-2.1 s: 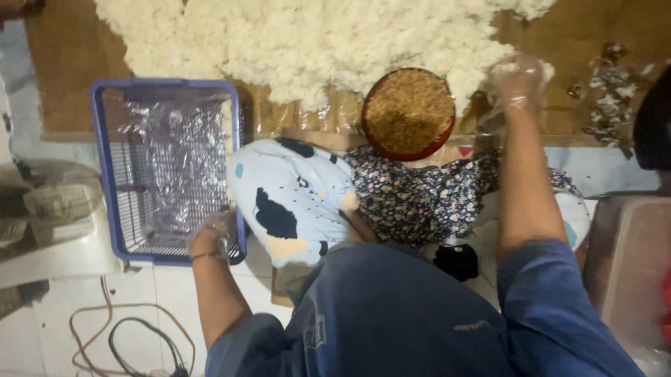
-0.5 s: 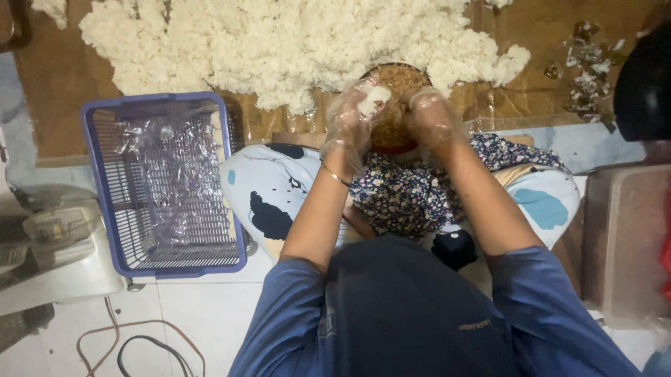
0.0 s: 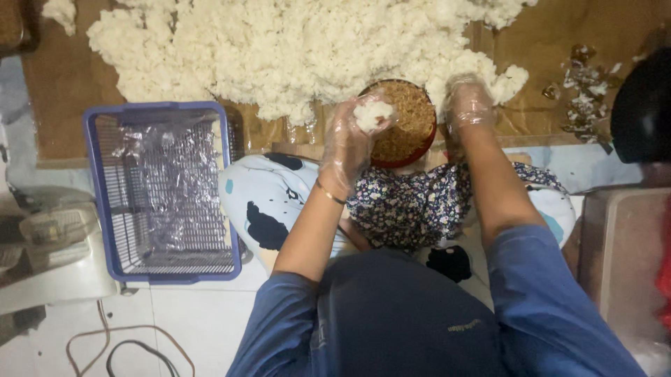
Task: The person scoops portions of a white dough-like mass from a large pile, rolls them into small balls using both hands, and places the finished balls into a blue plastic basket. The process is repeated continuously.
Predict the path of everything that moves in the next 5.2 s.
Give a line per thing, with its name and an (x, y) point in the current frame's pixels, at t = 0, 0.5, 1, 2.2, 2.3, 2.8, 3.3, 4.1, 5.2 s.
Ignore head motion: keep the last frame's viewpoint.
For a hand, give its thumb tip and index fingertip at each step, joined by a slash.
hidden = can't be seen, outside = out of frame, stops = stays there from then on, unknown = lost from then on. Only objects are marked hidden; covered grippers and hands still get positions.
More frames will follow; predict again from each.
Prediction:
white rice ball: (372, 114) (391, 120) (369, 104) (382, 116) (378, 115) (380, 113) (383, 110) (380, 109) hidden
left hand: (353, 99)/(365, 97) (376, 99)/(396, 99) (365, 97)/(364, 87) (375, 109)/(376, 91) (373, 87)/(385, 82) (383, 84)/(396, 102) (375, 89)/(388, 89) (361, 76)/(382, 90) (245, 247)/(246, 243)
right hand: (456, 96)/(454, 93) (428, 90)/(427, 85) (424, 77)/(418, 72) (399, 107)/(392, 99) (379, 113)/(376, 108) (380, 95)/(376, 94) (377, 122)/(381, 94) (398, 108)/(381, 95) unknown

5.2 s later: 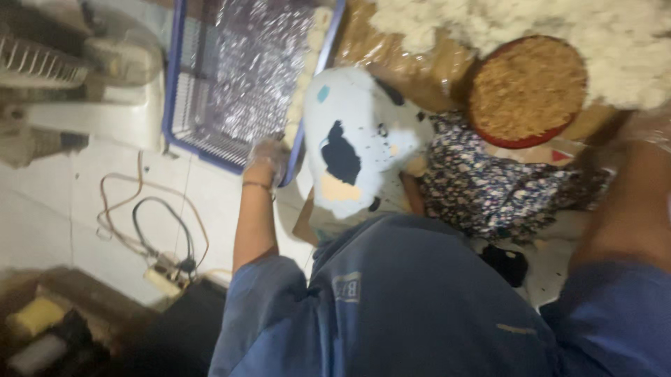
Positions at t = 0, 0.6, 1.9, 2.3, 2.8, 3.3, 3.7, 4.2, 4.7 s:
white rice ball: hidden outside hidden (550, 70) (502, 61) (533, 80) (528, 62) (521, 60) hidden
left hand: (285, 158)/(286, 153) (327, 25)/(312, 13) (502, 59)/(507, 49) (548, 18)/(578, 35) (500, 51)/(499, 35) (523, 70)/(543, 52) (505, 68)/(519, 37) (504, 60)/(514, 35) (525, 20)/(529, 60)

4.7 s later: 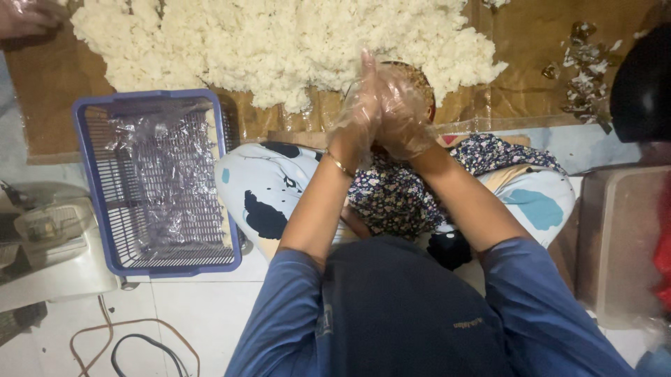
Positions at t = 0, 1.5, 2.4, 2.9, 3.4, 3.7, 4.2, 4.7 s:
white rice ball: hidden hidden hidden (469, 56) (384, 85) (364, 88) (372, 87) (374, 78)
left hand: (365, 57)/(390, 80) (389, 73)/(391, 67) (231, 227)/(226, 223) (275, 85)/(262, 74) (390, 72)/(398, 56) (380, 79)/(373, 64) (362, 91)/(369, 87) (366, 79)/(378, 82)
right hand: (367, 99)/(371, 73) (392, 85)/(388, 82) (507, 60)/(505, 54) (474, 53)/(470, 45) (390, 80)/(375, 74) (391, 83)/(391, 73) (397, 91)/(398, 93) (400, 82)/(399, 74)

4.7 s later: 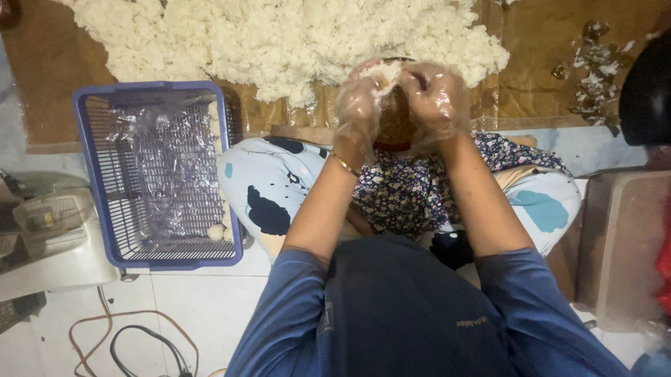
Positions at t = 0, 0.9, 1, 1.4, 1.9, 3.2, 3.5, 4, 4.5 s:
white rice ball: (384, 75) (394, 72) (395, 71) hidden hidden hidden (200, 232) stops
left hand: (372, 75)/(385, 78) (383, 70)/(402, 75) (374, 65)/(399, 71) (386, 84)/(392, 69) (381, 64)/(395, 82) (191, 176)/(186, 177) (255, 76)/(245, 72) (383, 84)/(378, 74) (376, 88)/(373, 79)
right hand: (407, 79)/(406, 71) (403, 56)/(389, 62) (406, 62)/(393, 57) (386, 86)/(383, 83) (392, 99)/(388, 81) (493, 50)/(496, 52) (479, 72)/(485, 53) (464, 77)/(475, 59) (463, 100)/(469, 73)

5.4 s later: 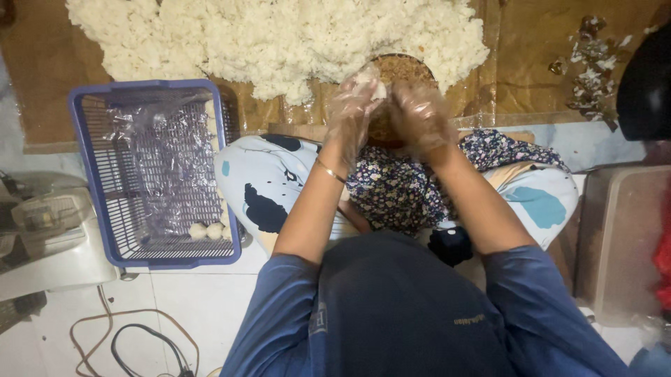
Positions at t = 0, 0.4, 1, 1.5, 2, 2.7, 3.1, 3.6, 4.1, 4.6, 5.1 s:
left hand: (367, 78)/(365, 70) (370, 92)/(372, 78) (367, 86)/(370, 73) (360, 86)/(374, 64) (370, 91)/(374, 66) (373, 61)/(392, 71) (382, 67)/(398, 83) (372, 66)/(371, 53) (375, 61)/(389, 76) (396, 62)/(400, 74) (231, 101)/(213, 98)
right hand: (391, 104)/(395, 89) (403, 85)/(399, 91) (406, 82)/(395, 79) (406, 90)/(403, 90) (405, 88)/(400, 92) (374, 92)/(378, 69) (397, 63)/(389, 68) (376, 91)/(369, 75) (410, 55)/(404, 59) (394, 81)/(391, 85) (475, 70)/(473, 68)

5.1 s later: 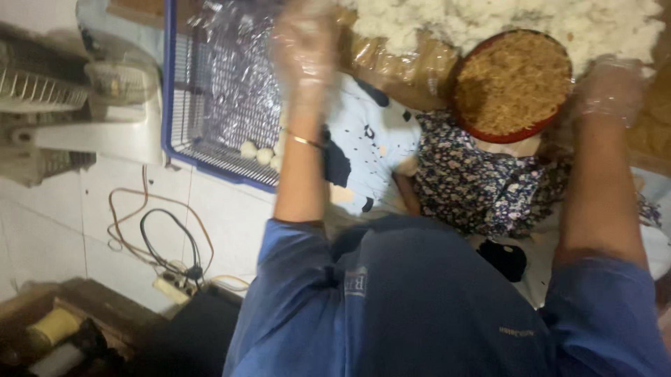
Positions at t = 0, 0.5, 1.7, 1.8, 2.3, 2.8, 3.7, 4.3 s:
white rice ball: hidden hidden hidden (485, 66) (481, 56) (497, 59) (498, 61) hidden
left hand: (326, 25)/(308, 15) (249, 127)/(239, 131) (489, 30)/(496, 35) (480, 28)/(493, 27) (486, 51)/(493, 35) (500, 54)/(511, 35) (488, 42)/(497, 43) (502, 38)/(519, 46)
right hand: (601, 82)/(599, 78) (608, 88)/(613, 76) (484, 59)/(500, 41) (487, 61)/(500, 47) (510, 77)/(507, 82) (525, 66)/(518, 64) (525, 59)/(526, 63) (504, 66)/(508, 56)

